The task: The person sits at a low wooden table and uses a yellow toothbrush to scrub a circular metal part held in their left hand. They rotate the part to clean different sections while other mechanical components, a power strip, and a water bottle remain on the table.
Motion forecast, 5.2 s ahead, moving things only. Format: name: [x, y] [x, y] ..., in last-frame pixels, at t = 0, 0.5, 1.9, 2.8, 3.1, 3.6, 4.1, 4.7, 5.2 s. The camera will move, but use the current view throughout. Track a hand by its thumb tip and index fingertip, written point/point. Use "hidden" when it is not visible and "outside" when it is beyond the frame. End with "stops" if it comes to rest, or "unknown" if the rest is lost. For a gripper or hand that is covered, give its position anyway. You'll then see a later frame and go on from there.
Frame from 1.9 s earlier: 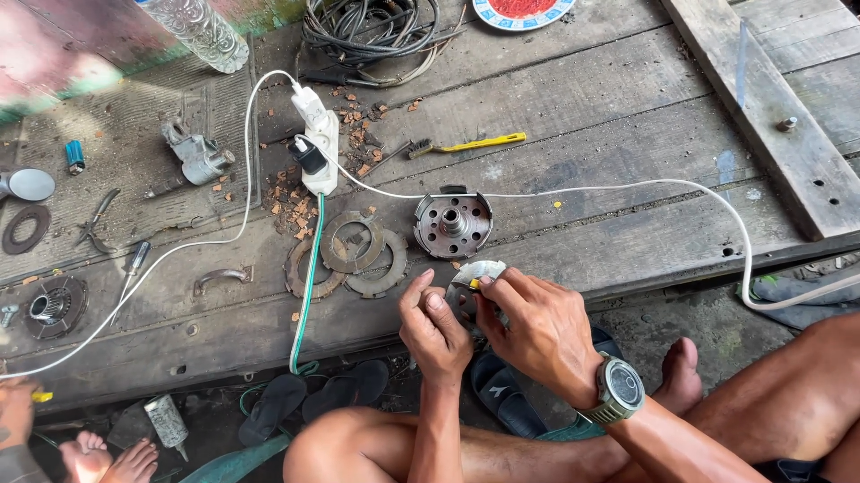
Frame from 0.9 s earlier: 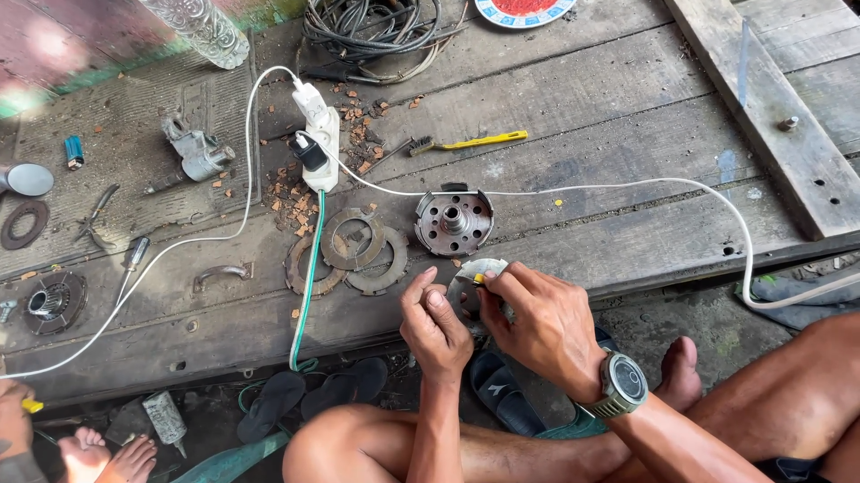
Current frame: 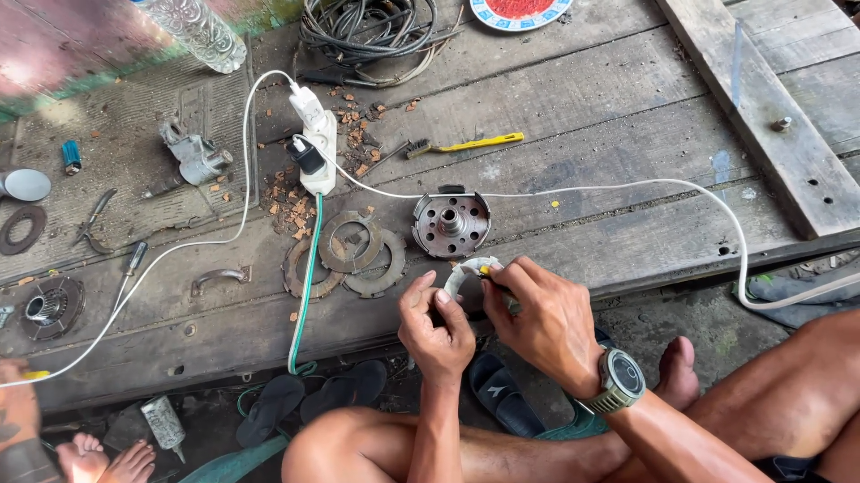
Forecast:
silver ring-shaped clutch plate: [473, 284] [473, 284] [472, 288] [470, 281] [472, 282] [472, 284] [461, 271] [460, 283] [473, 272]
yellow and black utility knife: [486, 271] [472, 287] [489, 270] [477, 277] [483, 271] [529, 259] [509, 277] [523, 259] [515, 262]
left hand: [440, 294]/[434, 274] [432, 294]/[432, 276] [430, 296]/[430, 280] [431, 296]/[425, 281] [433, 296]/[428, 280] [426, 284]/[419, 259] [433, 269]/[432, 264] [430, 274]/[435, 251] [451, 282]/[452, 254]
right hand: [485, 281]/[495, 288] [476, 301]/[481, 304] [490, 279]/[499, 286] [482, 291]/[481, 284] [487, 285]/[490, 283] [510, 257]/[523, 251] [496, 277]/[499, 266] [512, 267]/[515, 252] [507, 271]/[505, 254]

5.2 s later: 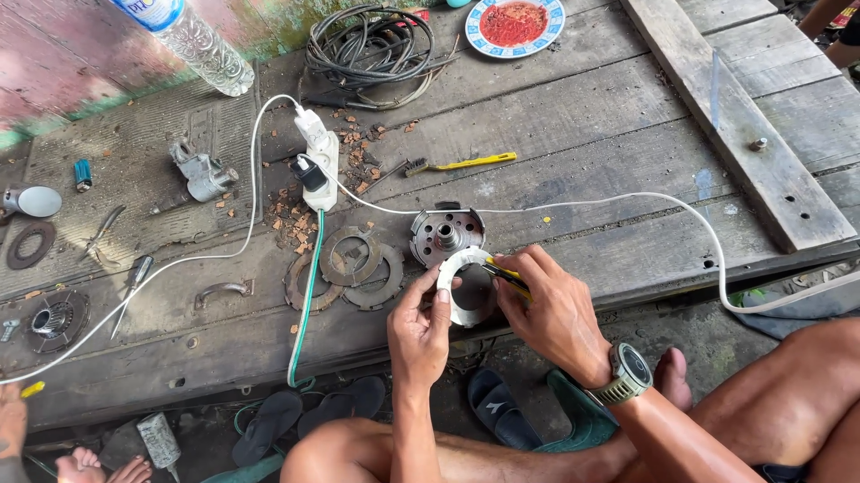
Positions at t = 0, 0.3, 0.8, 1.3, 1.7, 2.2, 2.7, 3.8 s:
yellow and black utility knife: [508, 275] [497, 280] [490, 285] stops
left hand: [447, 294]/[448, 267] [453, 295]/[452, 274] [458, 297]/[458, 278] [458, 301]/[459, 283] [459, 301]/[458, 284] stops
right hand: [500, 283]/[498, 267] [493, 289]/[489, 277] [483, 292]/[482, 283] [482, 295]/[479, 291] [483, 294]/[482, 289] [487, 292]/[487, 287] [488, 294]/[485, 279] [487, 293]/[484, 290]

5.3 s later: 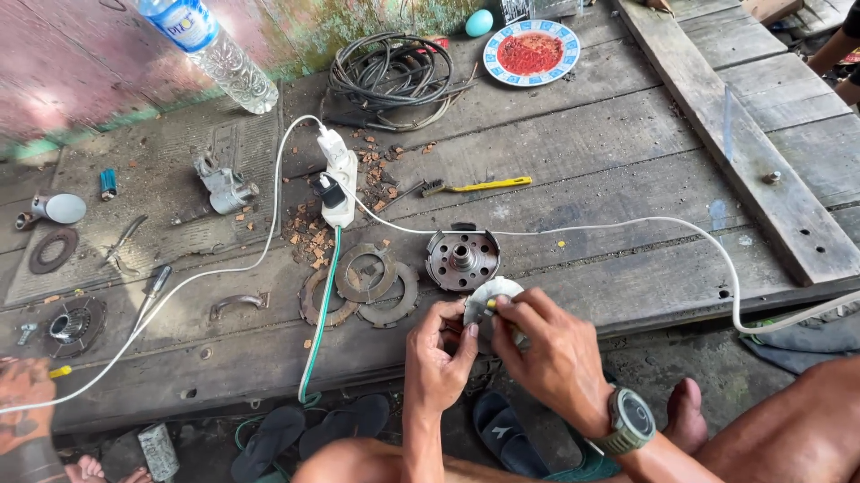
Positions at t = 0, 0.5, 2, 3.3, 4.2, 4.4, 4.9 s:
yellow and black utility knife: [496, 307] [511, 290] [501, 304] stops
left hand: [476, 326]/[473, 311] [475, 326]/[471, 308] [475, 323]/[468, 313] [476, 324]/[473, 310] [476, 324]/[473, 310] [476, 324]/[472, 309] [475, 326]/[470, 293]
right hand: [496, 319]/[496, 305] [515, 303]/[515, 293] [501, 314]/[503, 316] [504, 311]/[510, 316] [500, 317]/[505, 326] [499, 315]/[507, 324] [501, 314]/[506, 315]

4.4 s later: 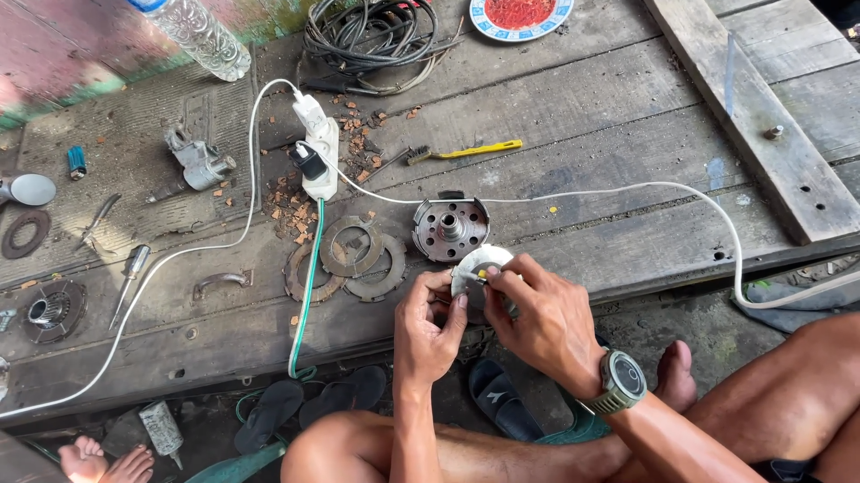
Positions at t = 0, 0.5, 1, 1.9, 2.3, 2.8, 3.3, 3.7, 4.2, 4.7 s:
yellow and black utility knife: [486, 276] [488, 273] [509, 275] [509, 275] [500, 283] [506, 275] [505, 270] [512, 266] [509, 270] [506, 274]
left hand: [463, 294]/[459, 279] [462, 296]/[456, 262] [464, 298]/[441, 246] [456, 297]/[447, 259] [458, 298]/[452, 260] [456, 298]/[454, 261] [449, 293]/[446, 255] [461, 297]/[439, 247] [459, 297]/[449, 257] [451, 287]/[438, 252]
right hand: [486, 285]/[494, 293] [488, 284]/[493, 284] [494, 278]/[502, 267] [492, 273]/[503, 267] [485, 283]/[491, 281] [497, 274]/[501, 273] [494, 274]/[500, 273] [507, 273]/[503, 251] [500, 276]/[498, 255] [494, 279]/[496, 260]

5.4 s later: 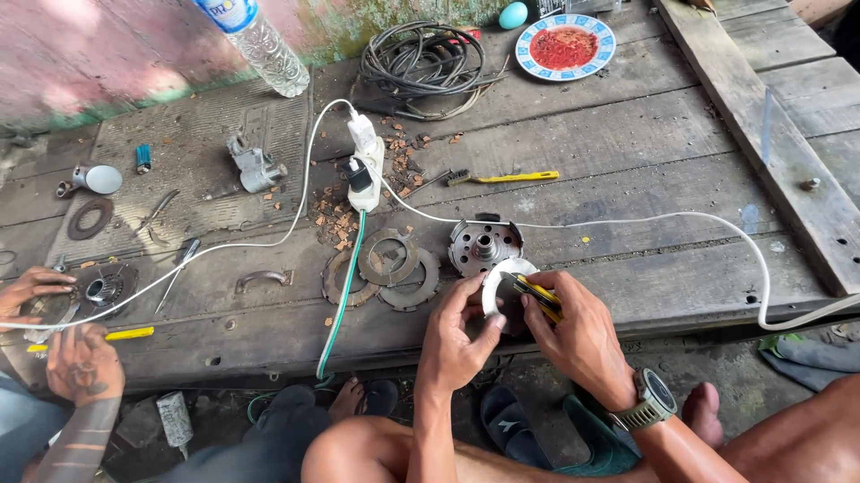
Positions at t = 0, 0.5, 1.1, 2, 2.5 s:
left hand: [502, 319]/[490, 276] [497, 315]/[497, 288] [501, 312]/[503, 285] stops

